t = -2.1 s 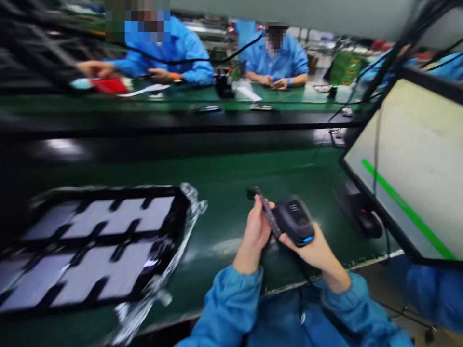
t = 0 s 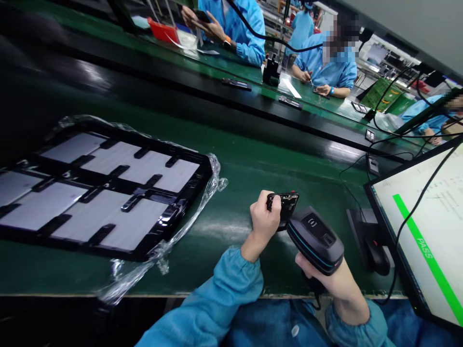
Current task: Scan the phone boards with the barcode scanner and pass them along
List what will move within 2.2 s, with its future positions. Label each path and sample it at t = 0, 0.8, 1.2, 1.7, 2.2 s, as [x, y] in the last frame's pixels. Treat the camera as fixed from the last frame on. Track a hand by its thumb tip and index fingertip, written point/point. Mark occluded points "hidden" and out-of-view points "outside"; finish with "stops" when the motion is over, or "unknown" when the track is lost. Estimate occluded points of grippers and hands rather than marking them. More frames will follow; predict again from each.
black barcode scanner: [315, 240] [294, 257] [306, 219] [308, 205] [304, 206]
black open-backed phone: [284, 208] [286, 205] [281, 221] [286, 226] [290, 228]
left hand: [275, 197]/[275, 201] [281, 196]/[272, 193] [286, 214]/[275, 181] [154, 174]/[160, 169] [68, 185]/[67, 169]
right hand: [295, 257]/[303, 264] [281, 278]/[280, 269] [297, 223]/[295, 210] [300, 204]/[291, 200] [297, 214]/[292, 210]

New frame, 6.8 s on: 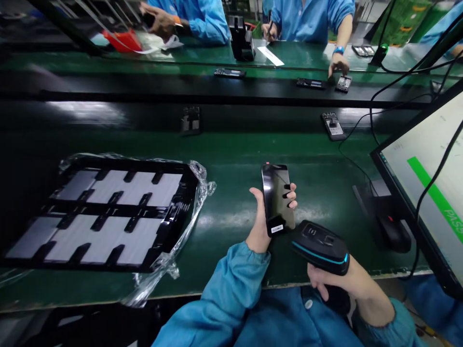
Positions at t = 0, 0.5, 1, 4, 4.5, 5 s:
black barcode scanner: [320, 248] [303, 252] [302, 242] hidden [309, 220] [309, 220]
black open-backed phone: [278, 199] [283, 200] [285, 204] [288, 201] [284, 205] [287, 191]
left hand: [251, 183]/[286, 180] [278, 191]/[274, 187] [265, 188]/[268, 194] [273, 192]/[264, 179] [284, 199]/[277, 188] [285, 199]/[276, 183]
right hand: [306, 268]/[312, 279] [303, 274]/[305, 267] [292, 259]/[294, 254] unknown

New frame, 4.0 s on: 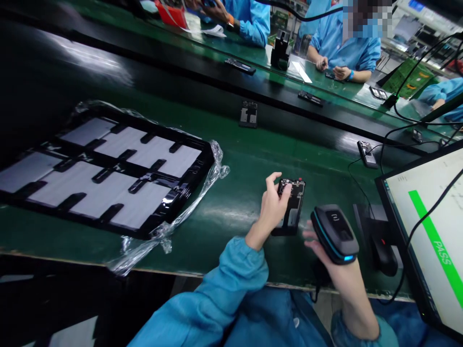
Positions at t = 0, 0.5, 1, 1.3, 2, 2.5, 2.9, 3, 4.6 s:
black barcode scanner: hidden [316, 225] [315, 226] [313, 223] [311, 196] [304, 198] [303, 199] [302, 200] [343, 209]
black open-backed phone: [290, 205] [286, 209] [291, 197] [287, 208] [285, 212] [293, 218] [294, 220] [293, 220] [336, 147]
black open-backed phone: [249, 114] [249, 114] [249, 114] [249, 114] [249, 114] [249, 114] [249, 114] [249, 114] [284, 123]
silver phone battery: hidden hidden hidden hidden [29, 154] [173, 125] [286, 172] [285, 172] [337, 151]
left hand: [288, 191]/[281, 177] [291, 202]/[287, 189] [292, 202]/[287, 184] [291, 196]/[289, 184] [65, 167]/[61, 152] [156, 134]/[153, 119] [266, 167]/[264, 155] [265, 166]/[264, 154] [290, 117]/[284, 125]

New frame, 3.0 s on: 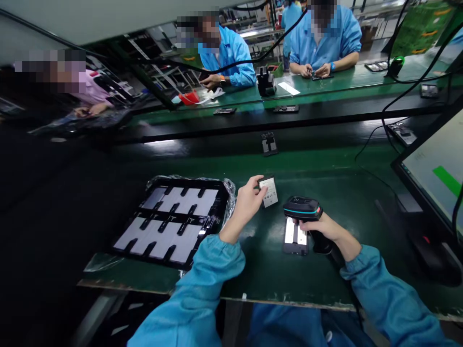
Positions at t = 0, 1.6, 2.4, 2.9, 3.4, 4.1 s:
black barcode scanner: [303, 211] [349, 211] [289, 235] [283, 227] [278, 221] [291, 219]
black open-backed phone: [296, 234] [324, 148] stops
black open-backed phone: [269, 144] [276, 140] [266, 198] [262, 196] [260, 193] [261, 203]
silver phone battery: [268, 192] [326, 152] stops
left hand: [265, 187]/[263, 177] [278, 135]/[279, 142] [273, 185]/[274, 181] [263, 186]/[271, 194] [261, 186]/[271, 194] [266, 189]/[268, 196]
right hand: [300, 228]/[296, 221] [337, 221]/[332, 225] [281, 253]/[287, 247] [272, 244]/[277, 238] [265, 239]/[274, 234] [272, 240]/[279, 245]

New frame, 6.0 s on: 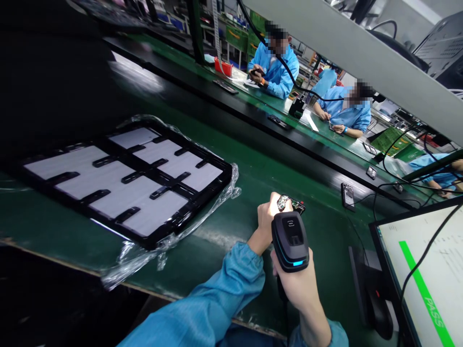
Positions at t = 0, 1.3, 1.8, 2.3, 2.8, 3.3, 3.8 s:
black barcode scanner: [290, 242] [290, 248] [310, 236] [305, 238] [298, 212] [292, 204] [294, 209]
black open-backed phone: [291, 206] [292, 209] [282, 225] [284, 212] [275, 224] [283, 224] [283, 233]
left hand: [287, 201]/[282, 204] [288, 202]/[282, 203] [290, 220]/[282, 193] [284, 216]/[282, 203] [275, 194]/[272, 186] unknown
right hand: [273, 254]/[277, 265] [271, 259]/[277, 273] [298, 240]/[299, 229] [293, 242]/[292, 233] [291, 220]/[287, 215] [288, 213]/[284, 206] [293, 220]/[288, 214]

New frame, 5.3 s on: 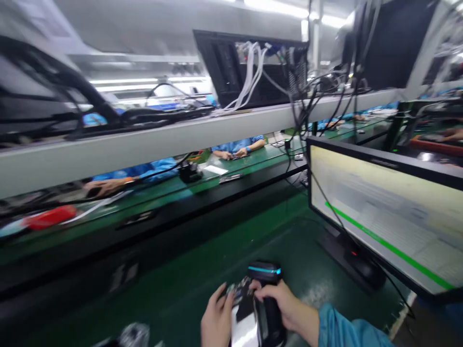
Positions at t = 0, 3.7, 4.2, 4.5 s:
black barcode scanner: [265, 279] [270, 265] [258, 319] [293, 327]
black open-backed phone: [245, 314] [265, 205] stops
black open-backed phone: [124, 276] hidden [236, 261] [257, 262]
silver phone battery: [245, 331] [266, 209] stops
right hand: [260, 297]/[257, 286] [267, 285]/[262, 284] outside outside

